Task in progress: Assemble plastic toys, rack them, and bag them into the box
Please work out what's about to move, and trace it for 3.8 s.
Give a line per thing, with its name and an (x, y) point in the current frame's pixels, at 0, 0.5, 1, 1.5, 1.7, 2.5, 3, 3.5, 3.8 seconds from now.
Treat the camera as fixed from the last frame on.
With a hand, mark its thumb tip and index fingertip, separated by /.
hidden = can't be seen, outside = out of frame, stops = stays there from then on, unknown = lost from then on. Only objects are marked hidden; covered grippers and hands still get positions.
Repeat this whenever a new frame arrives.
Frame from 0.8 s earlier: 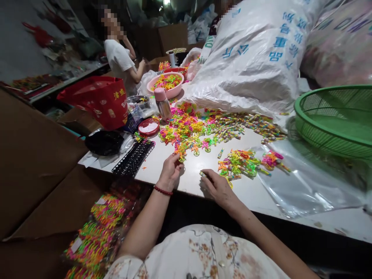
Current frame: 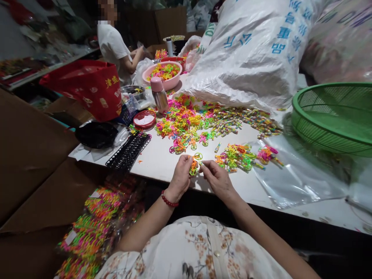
small toy stick: (203, 165) (204, 168) (200, 175) hidden hidden hidden hidden hidden hidden
orange toy bicycle with pink wheels: (177, 143) (177, 143) (177, 143) (175, 141) (175, 140) (184, 156) (190, 166) (191, 169) (192, 169)
small toy stick: (217, 148) (217, 148) (217, 148) (217, 148) (215, 150) (200, 159) (198, 164) (197, 167) (197, 168)
left hand: (194, 156)/(193, 160) (197, 160)/(194, 157) (196, 162)/(196, 162) (186, 151)/(182, 141) (181, 148)/(180, 140) (186, 159)/(184, 156) (190, 160)/(190, 157) (191, 159)/(189, 164) (192, 158)/(191, 165)
right hand: (201, 166)/(199, 166) (202, 168)/(200, 173) (200, 176)/(200, 184) (242, 155)/(244, 149) (219, 148)/(221, 147) (201, 159)/(199, 158) (198, 167)/(196, 164) (199, 168)/(198, 168) (199, 170)/(197, 170)

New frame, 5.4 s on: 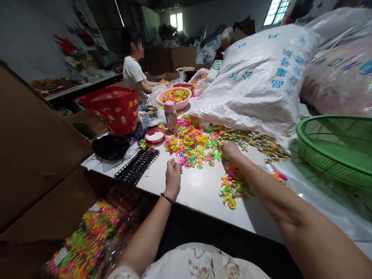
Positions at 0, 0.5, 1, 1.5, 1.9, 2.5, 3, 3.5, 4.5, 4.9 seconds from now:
pink toy bicycle: (177, 164) (188, 171) (198, 185) (198, 187) (200, 189) (203, 191) hidden hidden hidden hidden
small toy stick: hidden (208, 171) (204, 185) (207, 189) (209, 193) (205, 198) hidden hidden hidden hidden
green toy bicycle with pink wheel: hidden hidden hidden (190, 162) (190, 162) (190, 162) (186, 159) (183, 161) (200, 188) (200, 191)
small toy stick: hidden hidden hidden hidden hidden hidden hidden (218, 187) (209, 187) (211, 191)
left hand: (179, 163)/(176, 160) (188, 174)/(184, 171) (197, 178)/(195, 174) (198, 177)/(197, 182) (199, 178)/(197, 186) (203, 179)/(198, 188) (198, 165)/(192, 161) (188, 163)/(187, 162) (201, 180)/(199, 179) (197, 176)/(197, 179)
right hand: (223, 154)/(223, 150) (205, 173)/(204, 174) (202, 189)/(197, 184) (202, 192)/(200, 192) (206, 193)/(202, 191) (208, 201)/(202, 197) (257, 180)/(259, 163) (215, 187)/(212, 188) (209, 188)/(209, 185) (208, 191)/(206, 189)

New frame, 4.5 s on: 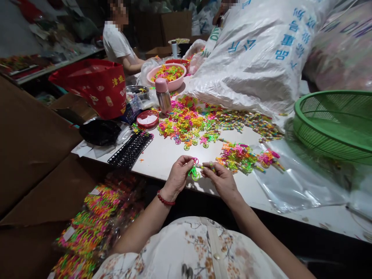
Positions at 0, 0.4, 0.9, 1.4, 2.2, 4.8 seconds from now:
green toy bicycle with pink wheel: (194, 168) (194, 171) (193, 173) (193, 175) (194, 178) hidden
small toy stick: (203, 167) (205, 170) (202, 174) (203, 175) (200, 182) hidden
left hand: (195, 161)/(193, 160) (191, 157)/(191, 160) (187, 157)/(188, 161) (188, 159)/(189, 162) (191, 161)/(191, 165) unknown
right hand: (203, 168)/(203, 165) (202, 171)/(200, 169) (203, 177)/(197, 171) (202, 177)/(197, 178) (202, 183)/(194, 180) unknown

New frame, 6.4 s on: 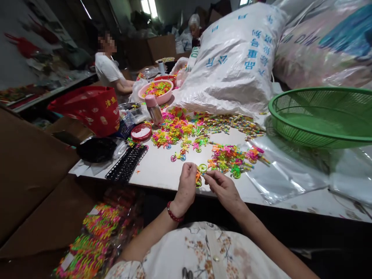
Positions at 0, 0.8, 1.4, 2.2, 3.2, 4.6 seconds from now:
toy bicycle with blue and pink wheels: (178, 157) (178, 157) (179, 155) (178, 161) (190, 170) (196, 175)
small toy stick: hidden hidden hidden (202, 141) (191, 178) (202, 175)
left hand: (196, 164)/(196, 169) (195, 167)/(195, 173) (180, 156)/(181, 154) (178, 164)/(175, 161) (191, 170)/(187, 166) (188, 163)/(190, 172)
right hand: (205, 176)/(203, 178) (202, 182)/(205, 193) (245, 152)/(249, 148) (202, 143)/(201, 144) (193, 180)/(187, 176) (204, 176)/(201, 176)

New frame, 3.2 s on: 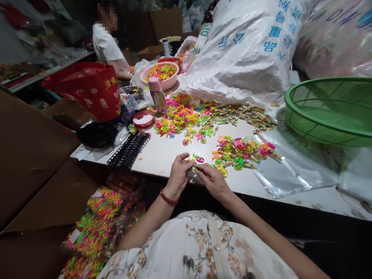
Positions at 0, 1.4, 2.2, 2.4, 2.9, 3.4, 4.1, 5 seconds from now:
toy bicycle with blue and pink wheels: (196, 160) (202, 166) hidden hidden hidden hidden hidden hidden
small toy stick: (196, 168) (208, 166) hidden hidden hidden hidden hidden hidden
yellow toy bicycle with red wheel: (188, 139) (188, 139) (180, 144) (176, 148) (175, 152) (188, 164) (195, 165) (202, 166)
small toy stick: hidden hidden hidden hidden (206, 119) (199, 164) (202, 166) (206, 173)
left hand: (196, 161)/(191, 156) (193, 154)/(194, 162) (179, 145)/(177, 143) (177, 147)/(177, 148) (176, 150)/(175, 152) (190, 155)/(190, 158) (194, 155)/(194, 161) (201, 158)/(200, 165)
right hand: (198, 171)/(192, 166) (209, 167)/(206, 167) (228, 124)/(227, 120) (218, 128)/(218, 123) (204, 121)/(204, 122) (197, 165)/(198, 163) (199, 166)/(197, 168) (202, 171)/(204, 181)

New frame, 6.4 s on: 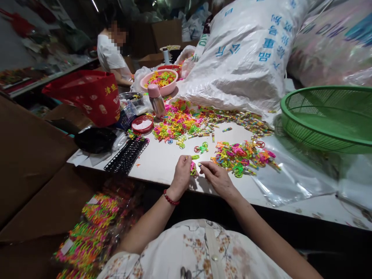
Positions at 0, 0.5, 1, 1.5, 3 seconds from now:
pink toy bicycle with green wheels: (194, 166) (200, 169) (205, 170) hidden hidden
small toy stick: (202, 165) (206, 170) (205, 176) hidden hidden
green toy bicycle with red wheel: (201, 148) (201, 148) (201, 148) (200, 146) (194, 164)
left hand: (193, 155)/(192, 161) (198, 159)/(197, 165) (202, 160)/(201, 169) (200, 150)/(202, 150) (191, 156)/(192, 165)
right hand: (201, 167)/(199, 167) (204, 170)/(201, 172) (206, 175)/(204, 181) (228, 136)/(229, 137) (200, 166)/(196, 164)

